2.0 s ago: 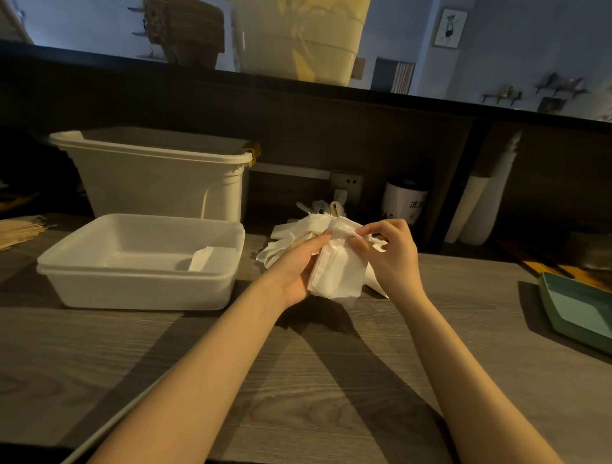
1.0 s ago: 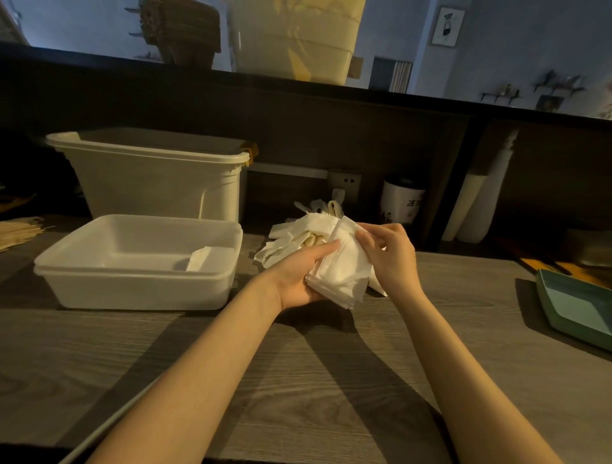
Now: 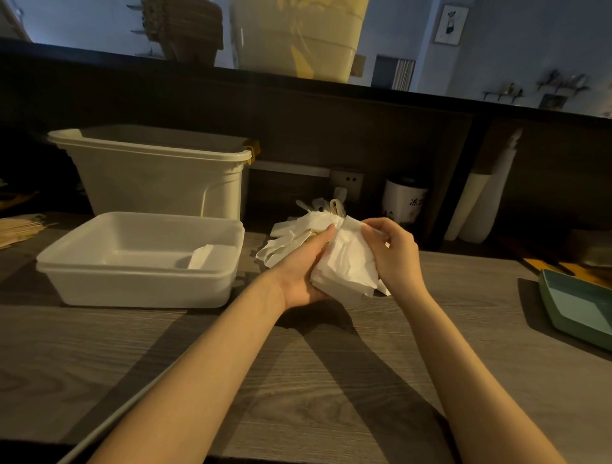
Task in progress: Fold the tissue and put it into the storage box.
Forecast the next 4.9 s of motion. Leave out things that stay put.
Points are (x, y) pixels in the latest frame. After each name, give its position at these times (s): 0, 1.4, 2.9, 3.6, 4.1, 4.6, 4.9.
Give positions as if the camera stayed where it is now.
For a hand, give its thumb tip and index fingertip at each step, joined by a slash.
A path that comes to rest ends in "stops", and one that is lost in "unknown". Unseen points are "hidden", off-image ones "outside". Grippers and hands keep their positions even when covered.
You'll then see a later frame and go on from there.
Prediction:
stack of white tissues: (345, 260) (320, 235) (337, 240) (339, 251) (320, 231) (291, 223) (291, 226)
white tissue: hidden hidden hidden hidden hidden (348, 268) (354, 254)
left hand: (335, 230)/(349, 242) (321, 234)/(318, 230) (330, 239)/(327, 238) (344, 242)/(337, 234) (320, 225)/(312, 214) (290, 219)/(281, 208) (290, 221)/(281, 210)
right hand: (365, 223)/(359, 219) (328, 246)/(349, 220) (354, 227)/(363, 209) (350, 229)/(369, 212) (345, 228)/(357, 211) (329, 287)/(350, 254) (354, 254)/(356, 238)

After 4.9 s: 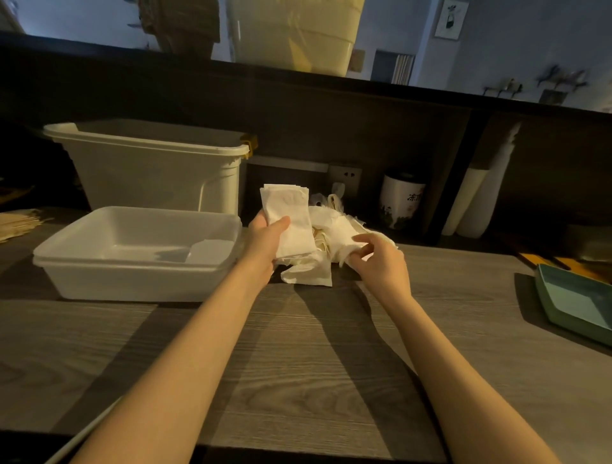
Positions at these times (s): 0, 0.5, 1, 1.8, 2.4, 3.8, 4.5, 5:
stack of white tissues: (289, 220) (312, 230) (335, 252) (335, 253) (314, 235) (329, 252) (325, 256) (330, 244)
white tissue: (352, 249) (368, 235) (346, 248) (344, 252) (316, 235) hidden hidden hidden
white tissue: hidden hidden hidden hidden (373, 259) (341, 248) (346, 235) (332, 242)
left hand: (288, 216)/(279, 204) (311, 223)/(301, 217) (339, 224)/(344, 227) (342, 260)/(340, 239) (302, 217)/(305, 223) (316, 224)/(327, 231) (318, 222)/(317, 230) (331, 239)/(323, 234)
right hand: (352, 248)/(354, 233) (376, 210)/(365, 215) (358, 222)/(360, 217) (367, 218)/(372, 209) (373, 257)/(385, 274) (359, 224)/(355, 232) (365, 217)/(353, 214) (349, 222)/(342, 227)

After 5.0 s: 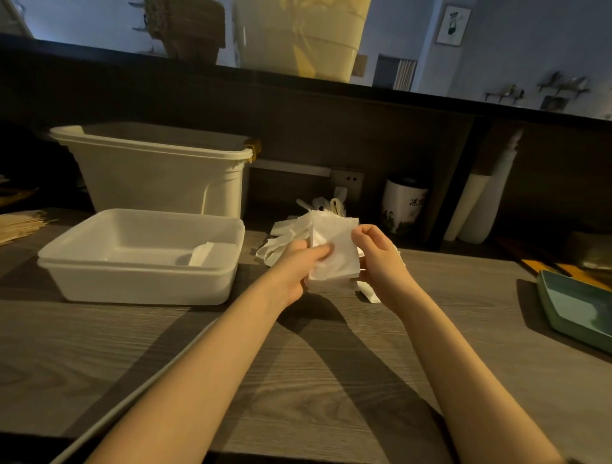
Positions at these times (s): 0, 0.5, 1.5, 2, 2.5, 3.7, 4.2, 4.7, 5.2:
stack of white tissues: (333, 249) (326, 248) (298, 263) (300, 308) (298, 289) (168, 230) (170, 250) stops
left hand: (334, 243)/(326, 239) (327, 236)/(311, 230) (286, 263)/(277, 231) (283, 307)/(292, 267) (287, 301)/(288, 271) (159, 229)/(161, 226) (163, 249)/(153, 242) (174, 234)/(164, 225) (275, 190)/(281, 200)
right hand: (352, 227)/(345, 232) (329, 244)/(357, 224) (319, 263)/(317, 237) (299, 314)/(311, 258) (307, 263)/(330, 230) (226, 212)/(223, 204) (222, 214)/(215, 209) (225, 214)/(216, 210) (329, 198)/(321, 197)

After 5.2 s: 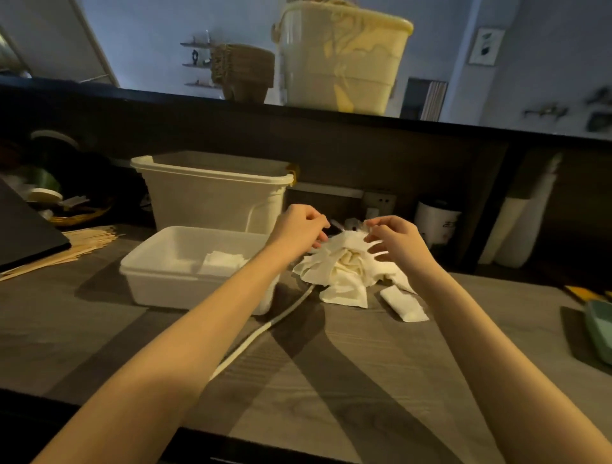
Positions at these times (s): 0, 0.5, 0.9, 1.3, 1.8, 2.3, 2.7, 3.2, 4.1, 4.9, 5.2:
white tissue: (404, 304) (404, 295) (407, 300) (385, 287) (378, 273) (366, 248) (348, 250) (338, 249) (336, 251) (354, 283) hidden
left hand: (323, 214)/(328, 223) (368, 253)/(378, 264) (369, 263)/(382, 274) (377, 261)/(375, 260) (380, 263)/(374, 256) (367, 238)/(360, 239) (341, 236)/(344, 240) (331, 237)/(330, 241) (331, 240)/(326, 244) (357, 250)/(363, 256) (373, 261)/(368, 257)
right hand: (374, 222)/(366, 221) (391, 293)/(415, 282) (405, 302)/(418, 290) (391, 280)/(398, 261) (386, 271)/(384, 269) (405, 241)/(400, 241) (380, 281)/(388, 254) (385, 266)/(389, 258) (398, 237)/(394, 237) (393, 247)/(393, 241) (398, 249)/(397, 245)

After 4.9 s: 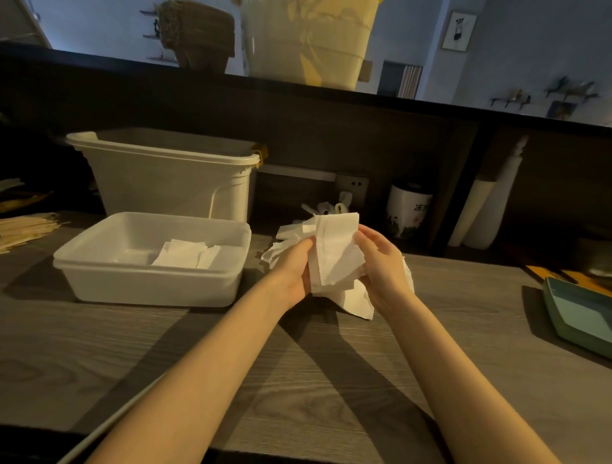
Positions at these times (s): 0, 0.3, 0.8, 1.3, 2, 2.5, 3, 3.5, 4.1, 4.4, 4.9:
white tissue: (338, 250) (340, 256) (345, 266) (348, 272) (346, 267) (335, 261) (306, 243) (299, 245) hidden hidden hidden
white tissue: (354, 300) (354, 300) (354, 300) (354, 300) (354, 300) (354, 300) (352, 294) (363, 265) (344, 258) (342, 261) (343, 265)
left hand: (318, 234)/(325, 239) (335, 245)/(330, 241) (340, 251)/(342, 249) (334, 242)/(344, 247) (331, 233)/(347, 239) (334, 244)/(331, 236) (302, 230)/(300, 229) (290, 229)/(289, 230) (320, 231)/(337, 234) (336, 245)/(337, 238) (334, 244)/(333, 238)
right hand: (354, 229)/(355, 223) (360, 231)/(359, 227) (358, 227)/(357, 239) (358, 231)/(359, 234) (362, 226)/(359, 233) (361, 230)/(362, 233) (340, 264)/(351, 264) (366, 233)/(366, 242) (355, 231)/(354, 235) (354, 234)/(350, 246) (354, 237)/(354, 254)

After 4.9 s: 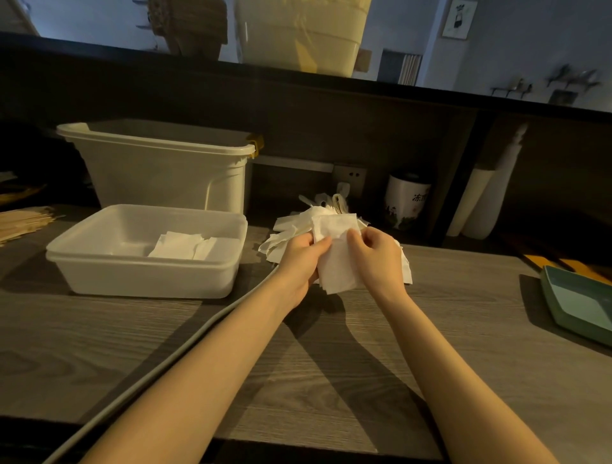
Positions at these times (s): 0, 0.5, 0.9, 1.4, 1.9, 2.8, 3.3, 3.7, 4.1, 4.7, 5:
white tissue: (338, 253) (337, 257) (343, 267) (341, 270) (338, 272) (311, 245) (306, 244) (308, 244) hidden hidden hidden
white tissue: hidden hidden hidden hidden hidden (354, 254) (357, 258) (344, 242) (343, 251) (314, 236) (298, 231)
left hand: (330, 234)/(330, 228) (329, 234)/(331, 229) (338, 244)/(342, 243) (340, 245)/(343, 245) (345, 248)/(343, 239) (304, 224)/(301, 224) (296, 223)/(292, 223) (305, 230)/(306, 231) (321, 224)/(337, 229) (302, 223)/(301, 223) (285, 220)/(284, 219)
right hand: (351, 227)/(351, 244) (351, 224)/(359, 220) (343, 228)/(353, 214) (342, 231)/(346, 231) (346, 230)/(344, 226) (349, 264)/(355, 237) (369, 227)/(368, 226) (360, 221)/(353, 220) (360, 225)/(358, 225) (358, 233)/(359, 225) (330, 279)/(333, 253)

